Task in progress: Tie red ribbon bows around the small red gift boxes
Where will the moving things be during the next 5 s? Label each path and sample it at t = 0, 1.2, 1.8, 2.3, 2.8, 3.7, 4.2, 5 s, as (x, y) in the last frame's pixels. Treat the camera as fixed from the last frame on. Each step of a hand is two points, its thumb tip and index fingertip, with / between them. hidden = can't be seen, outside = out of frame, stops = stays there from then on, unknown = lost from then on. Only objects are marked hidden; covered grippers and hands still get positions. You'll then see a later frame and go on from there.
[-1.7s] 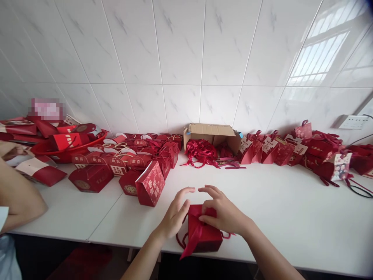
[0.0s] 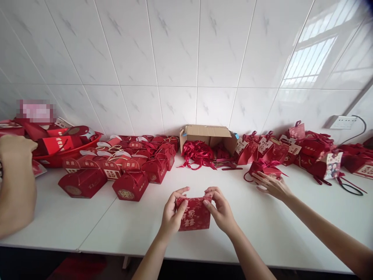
red floral gift box: (194, 214) (195, 211) (197, 210) (196, 209) (196, 208) (195, 197) stops
long red satin ribbon: hidden (262, 141) (233, 212) (237, 198) stops
short dark red handle strap: hidden hidden hidden hidden hidden (223, 174) (233, 232) (213, 264)
left hand: (186, 199)/(186, 199) (186, 198)/(185, 198) (188, 203)/(186, 202) (186, 202)/(185, 200) (186, 202)/(184, 201) (187, 189)/(185, 188) (188, 186)/(183, 175) (213, 243)/(213, 247)
right hand: (205, 198)/(204, 201) (294, 131)/(289, 136) (218, 195)/(218, 197) unknown

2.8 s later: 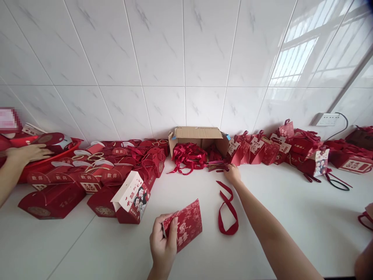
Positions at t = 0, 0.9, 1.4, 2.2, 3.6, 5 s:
red floral gift box: (185, 226) (184, 212) (183, 210) stops
short dark red handle strap: hidden (215, 183) (226, 261) outside outside outside
left hand: (174, 219)/(172, 217) (175, 204)/(173, 201) (176, 200)/(171, 187) (203, 275)/(204, 278) unknown
right hand: (224, 167)/(225, 164) (223, 195)/(222, 191) (234, 229)/(232, 230) outside outside outside

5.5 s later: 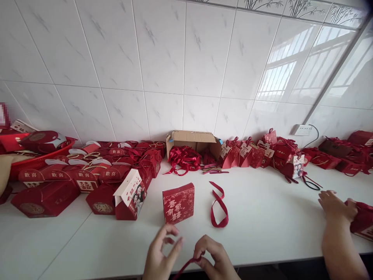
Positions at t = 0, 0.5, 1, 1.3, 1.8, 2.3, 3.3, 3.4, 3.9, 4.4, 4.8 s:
red floral gift box: (178, 204) (180, 203) (180, 203) (180, 208) (180, 211) (181, 215) (190, 229) (190, 230) (183, 250) (198, 240) (196, 238)
short dark red handle strap: (188, 264) (181, 217) (181, 205) (182, 207) (179, 205) (180, 205) (183, 225) (183, 226) (167, 230) (182, 254) (183, 256)
left hand: (182, 235)/(178, 236) (170, 196)/(161, 195) (172, 196)/(164, 188) (174, 197)/(174, 196) (175, 198)/(175, 201) (176, 203)/(177, 205) (178, 238)/(174, 240) (176, 238)/(173, 242) (151, 223)/(142, 218) (182, 243)/(193, 236) (188, 251)/(197, 246)
right hand: (196, 258)/(196, 262) (196, 210)/(197, 212) (186, 202)/(186, 204) (184, 204)/(183, 205) (183, 203)/(180, 204) (186, 204)/(183, 205) (197, 214)/(203, 214) (196, 215)/(203, 216) (190, 243)/(196, 241) (199, 255)/(201, 251) (198, 256)/(199, 254)

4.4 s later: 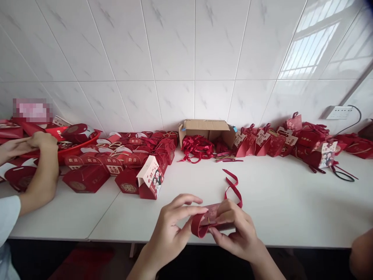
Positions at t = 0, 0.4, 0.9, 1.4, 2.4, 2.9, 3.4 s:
red floral gift box: (213, 216) (212, 213) (208, 205) (208, 209) (207, 221) (209, 220) (212, 221)
short dark red handle strap: (199, 226) (199, 227) (203, 241) (201, 232) (198, 216) (201, 205) (209, 211)
left hand: (198, 217)/(209, 212) (204, 224)/(212, 221) (200, 239)/(213, 229) (200, 235)/(201, 222) (202, 216)/(194, 205) (201, 211)/(201, 200) (208, 212)/(212, 211)
right hand: (214, 228)/(217, 225) (213, 229)/(215, 227) (222, 225)/(216, 230) (216, 223)/(213, 229) (207, 217)/(210, 220) (207, 215)/(203, 210) (205, 217)/(208, 215)

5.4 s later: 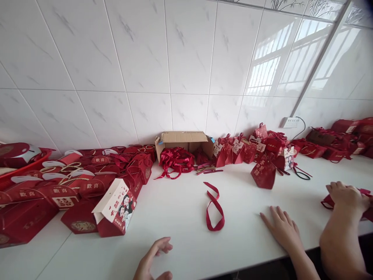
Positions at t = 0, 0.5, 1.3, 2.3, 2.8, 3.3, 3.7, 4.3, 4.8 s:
gift box with cartoon wedding couple: (115, 208) (115, 208) (170, 242) (170, 228) (166, 224) (162, 221) (162, 221) (165, 212) (165, 212)
short dark red handle strap: hidden hidden hidden hidden hidden hidden (222, 172) (204, 180) (201, 244)
right hand: (263, 214)/(271, 206) (211, 233)/(209, 217) (201, 222)/(209, 197) (215, 172)/(214, 174) (214, 171)/(213, 171) (216, 170)/(216, 170) (220, 170)/(219, 169) (214, 185)/(216, 181) (206, 243)/(207, 236)

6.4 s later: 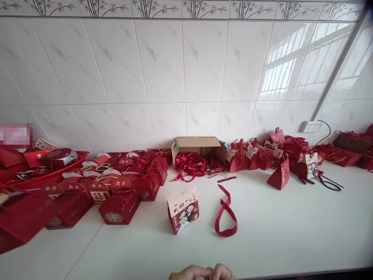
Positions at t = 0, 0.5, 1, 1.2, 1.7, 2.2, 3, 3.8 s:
gift box with cartoon wedding couple: (183, 211) (183, 211) (183, 211) (183, 211) (186, 207) (201, 232) (200, 238) (204, 235)
short dark red handle strap: hidden hidden outside outside outside (204, 232) (200, 233) (203, 226)

